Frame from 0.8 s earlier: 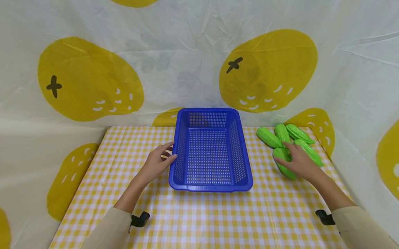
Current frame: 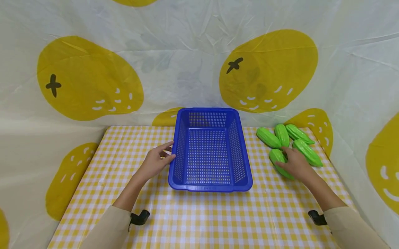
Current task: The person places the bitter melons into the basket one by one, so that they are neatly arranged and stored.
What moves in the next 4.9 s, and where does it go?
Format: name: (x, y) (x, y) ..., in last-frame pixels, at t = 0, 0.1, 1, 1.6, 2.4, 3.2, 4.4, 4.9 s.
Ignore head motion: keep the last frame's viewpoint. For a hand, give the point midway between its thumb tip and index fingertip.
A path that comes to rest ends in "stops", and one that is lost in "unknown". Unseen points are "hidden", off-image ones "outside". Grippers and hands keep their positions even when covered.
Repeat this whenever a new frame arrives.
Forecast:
green bitter melon: (282, 163) (281, 163) (277, 163) (272, 162) (272, 155) (266, 138) (228, 137) (215, 144)
right hand: (283, 156) (283, 157) (278, 159) (274, 161) (274, 154) (268, 136) (230, 140) (218, 147)

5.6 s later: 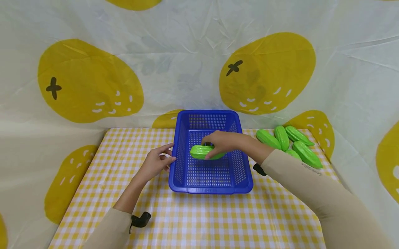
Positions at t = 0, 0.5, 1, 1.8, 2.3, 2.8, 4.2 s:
green bitter melon: (206, 152) (202, 160) (200, 166) (199, 175) (199, 179) stops
right hand: (208, 155) (203, 163) (201, 168) (201, 178) (200, 182) (200, 183) (202, 167)

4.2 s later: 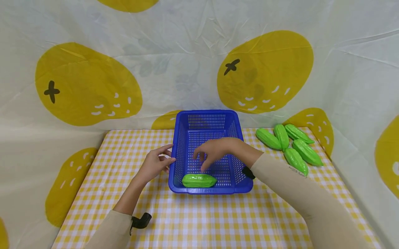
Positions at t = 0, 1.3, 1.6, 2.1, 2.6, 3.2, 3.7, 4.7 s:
green bitter melon: (295, 162) (295, 162) (295, 162) (295, 162) (295, 162) (294, 164) (291, 167) (288, 154)
right hand: (201, 167) (258, 134) (275, 137) (290, 146) (301, 153) (300, 157) (294, 159) (290, 146)

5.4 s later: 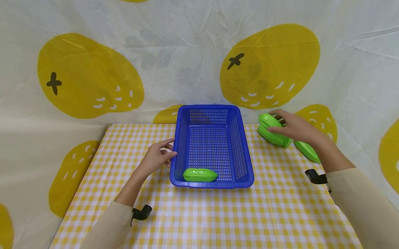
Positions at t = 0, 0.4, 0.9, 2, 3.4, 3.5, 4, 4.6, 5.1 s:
green bitter melon: (273, 127) (255, 123) (240, 123) (209, 138) (201, 161) stops
right hand: (272, 121) (254, 118) (239, 119) (207, 138) (199, 162) (198, 162) (198, 164) (197, 163) (199, 151)

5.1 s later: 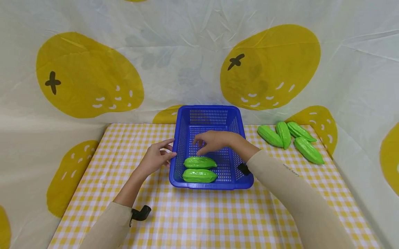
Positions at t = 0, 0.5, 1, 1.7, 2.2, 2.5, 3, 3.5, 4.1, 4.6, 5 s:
green bitter melon: (309, 150) (309, 150) (309, 150) (309, 150) (309, 150) (309, 150) (307, 150) (307, 150) (308, 150) (307, 143) (297, 138)
right hand: (199, 151) (213, 134) (244, 124) (291, 127) (309, 134) (316, 141) (316, 147) (314, 148) (316, 150) (313, 144) (302, 138)

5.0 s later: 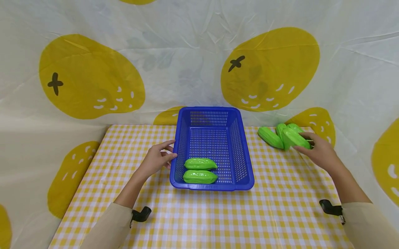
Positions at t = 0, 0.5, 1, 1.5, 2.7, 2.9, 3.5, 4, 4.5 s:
green bitter melon: (297, 140) (277, 134) (258, 125) (238, 119) (204, 130) (202, 136) (202, 147) (201, 150) (201, 152)
right hand: (302, 140) (282, 134) (262, 124) (243, 118) (207, 131) (206, 136) (205, 147) (205, 151) (202, 152)

